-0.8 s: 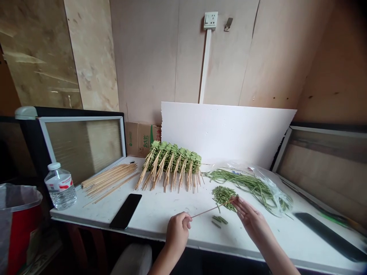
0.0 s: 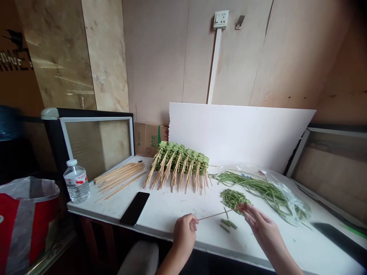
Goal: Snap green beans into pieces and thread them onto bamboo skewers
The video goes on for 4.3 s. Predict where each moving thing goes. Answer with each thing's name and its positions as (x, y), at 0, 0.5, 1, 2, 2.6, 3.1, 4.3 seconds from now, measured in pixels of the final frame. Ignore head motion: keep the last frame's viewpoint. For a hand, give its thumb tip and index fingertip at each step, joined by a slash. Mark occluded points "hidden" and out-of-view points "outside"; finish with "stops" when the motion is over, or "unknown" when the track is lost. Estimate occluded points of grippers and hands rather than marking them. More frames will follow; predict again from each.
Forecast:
green bean piece: (227, 213) (227, 214) (228, 214) (224, 206) (225, 209) (226, 210) (226, 212)
right hand: (248, 204)/(244, 204) (247, 206)/(242, 205) (248, 207)/(242, 206) (242, 206)/(237, 205) (250, 204)/(245, 203) (253, 205)/(252, 204) (252, 204)/(246, 202)

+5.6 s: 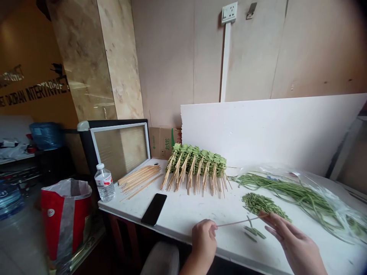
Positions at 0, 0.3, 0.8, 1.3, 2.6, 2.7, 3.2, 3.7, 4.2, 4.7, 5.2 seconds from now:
bamboo skewer: (237, 222) (237, 222) (237, 222) (231, 215) (237, 221) (237, 221) (236, 223) (236, 223) (227, 213) (229, 214) (233, 219)
green bean piece: (250, 222) (250, 222) (246, 216) (242, 211) (248, 221) (248, 221) (246, 222) (248, 221) (238, 209) (240, 211) (244, 219)
green bean piece: (262, 215) (261, 215) (251, 220) (245, 211) (251, 221) (250, 222) (249, 223) (251, 222) (240, 208) (242, 211) (246, 219)
green bean piece: hidden hidden hidden (261, 233) (269, 215) (269, 215) (268, 217) (254, 221) (242, 207) (244, 210) (248, 218)
green bean piece: hidden hidden hidden hidden hidden hidden hidden hidden (259, 233) (264, 218) (267, 215)
left hand: (207, 231)/(217, 231) (207, 233)/(217, 233) (209, 230)/(220, 231) (207, 223)/(214, 228) (209, 227)/(216, 231) (209, 227)/(216, 232) (205, 230)/(215, 232) (208, 232)/(219, 234) (204, 221)/(211, 225) (205, 222)/(212, 226) (205, 227)/(213, 229)
right hand: (273, 214)/(266, 214) (272, 215)/(264, 215) (258, 218)/(252, 217) (261, 232)/(262, 234) (282, 214)/(272, 212) (282, 214)/(272, 212) (277, 214)/(269, 215) (256, 221)/(251, 221) (258, 225)/(254, 225) (263, 220)/(259, 217) (275, 213)/(267, 212)

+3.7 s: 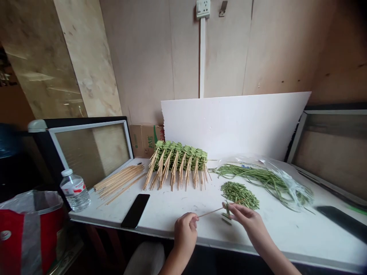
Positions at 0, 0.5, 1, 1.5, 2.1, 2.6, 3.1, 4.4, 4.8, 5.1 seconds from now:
bamboo skewer: (214, 211) (206, 202) (208, 203) (212, 207) (213, 209) (213, 208) (216, 202) (208, 201) (207, 201) (208, 204)
green bean piece: (224, 207) (216, 198) (217, 199) (221, 206) (222, 207) (223, 207) hidden (214, 197) (213, 196) (215, 200)
green bean piece: (227, 207) (217, 196) (219, 199) (223, 205) (224, 206) (224, 206) hidden (215, 195) (214, 194) (217, 198)
green bean piece: (228, 206) (219, 195) (221, 198) (225, 204) (226, 205) (226, 205) hidden (217, 194) (216, 194) (218, 198)
green bean piece: hidden (233, 216) (237, 202) (239, 199) (239, 200) (237, 200) (240, 192) (218, 193) (217, 193) (220, 197)
green bean piece: hidden hidden hidden hidden hidden hidden hidden (227, 213) (226, 205) (231, 193)
left hand: (190, 224)/(199, 223) (185, 214)/(193, 216) (186, 214)/(193, 217) (187, 219)/(194, 219) (187, 219)/(195, 220) (188, 221)/(196, 219) (191, 216)/(200, 213) (188, 221)/(194, 221) stops
right hand: (229, 206)/(226, 207) (232, 209)/(230, 209) (235, 204)/(233, 202) (245, 197)/(239, 196) (246, 197)/(240, 197) (244, 197)/(240, 198) (247, 190)/(243, 191) (227, 215)/(225, 217) (226, 206)/(226, 206) (234, 191)/(230, 190)

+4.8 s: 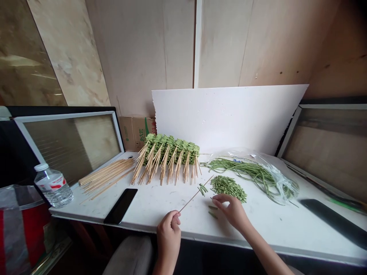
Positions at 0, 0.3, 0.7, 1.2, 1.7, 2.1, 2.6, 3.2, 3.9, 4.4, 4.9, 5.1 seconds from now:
bamboo skewer: (195, 195) (195, 199) (197, 204) (197, 205) (197, 205) (196, 204) (194, 198) (197, 206) stops
green bean piece: (201, 190) (203, 194) (206, 198) (206, 200) (206, 200) (205, 197) (201, 193) (206, 201) stops
green bean piece: (202, 189) (205, 193) (207, 197) (208, 199) (208, 200) (205, 196) (202, 191) (208, 199) stops
green bean piece: (204, 188) (206, 192) (209, 197) (210, 199) (209, 199) (207, 195) (203, 191) hidden hidden hidden hidden hidden
green bean piece: (205, 187) (208, 191) (210, 196) (211, 198) (211, 198) (208, 194) (205, 190) hidden hidden hidden hidden hidden
green bean piece: (214, 199) (218, 187) (218, 186) (219, 188) (215, 191) (210, 193) (206, 188) (212, 197) stops
green bean piece: (213, 208) (213, 208) (213, 208) (213, 208) (213, 208) (213, 208) (213, 210) (222, 190) stops
right hand: (213, 200)/(213, 200) (222, 185)/(219, 185) (225, 184)/(221, 182) (225, 185)/(220, 186) (222, 187)/(217, 187) (213, 192)/(208, 191) (213, 209)/(213, 212) (229, 187)/(224, 190) (228, 188)/(222, 189) stops

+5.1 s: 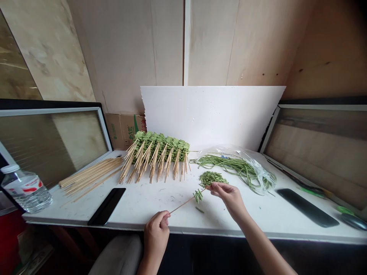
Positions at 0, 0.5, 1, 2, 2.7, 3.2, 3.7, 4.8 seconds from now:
bamboo skewer: (186, 202) (186, 201) (186, 202) (183, 194) (184, 199) (186, 202) stops
green bean piece: (195, 197) (195, 196) (195, 197) (190, 189) (192, 192) (195, 198) stops
green bean piece: (197, 196) (196, 195) (197, 196) (191, 187) (194, 191) (197, 196) stops
green bean piece: (209, 186) (206, 185) (203, 187) (195, 183) (198, 187) (202, 193) stops
green bean piece: (200, 210) (200, 210) (200, 210) (201, 209) (220, 186) (210, 186) stops
right hand: (214, 184)/(210, 184) (213, 183)/(209, 184) (209, 186)/(205, 185) (200, 208)/(200, 210) (219, 181)/(219, 183) (218, 181)/(213, 181) (215, 184)/(212, 182) (215, 185)/(212, 183)

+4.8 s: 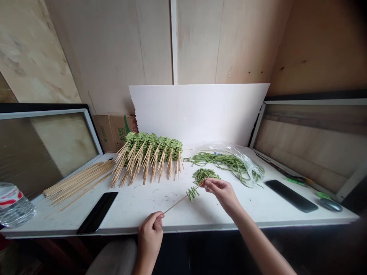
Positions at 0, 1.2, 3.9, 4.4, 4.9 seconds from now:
bamboo skewer: (180, 201) (179, 201) hidden (171, 197) (170, 195)
long green bean: hidden hidden hidden (220, 137) (212, 119)
green bean piece: (189, 196) (188, 196) hidden (178, 197) (179, 195)
green bean piece: (191, 194) (190, 195) hidden (180, 197) (180, 194)
green bean piece: (196, 191) hidden hidden (186, 195) (186, 193)
green bean piece: (202, 183) (196, 186) hidden (187, 194) (187, 192)

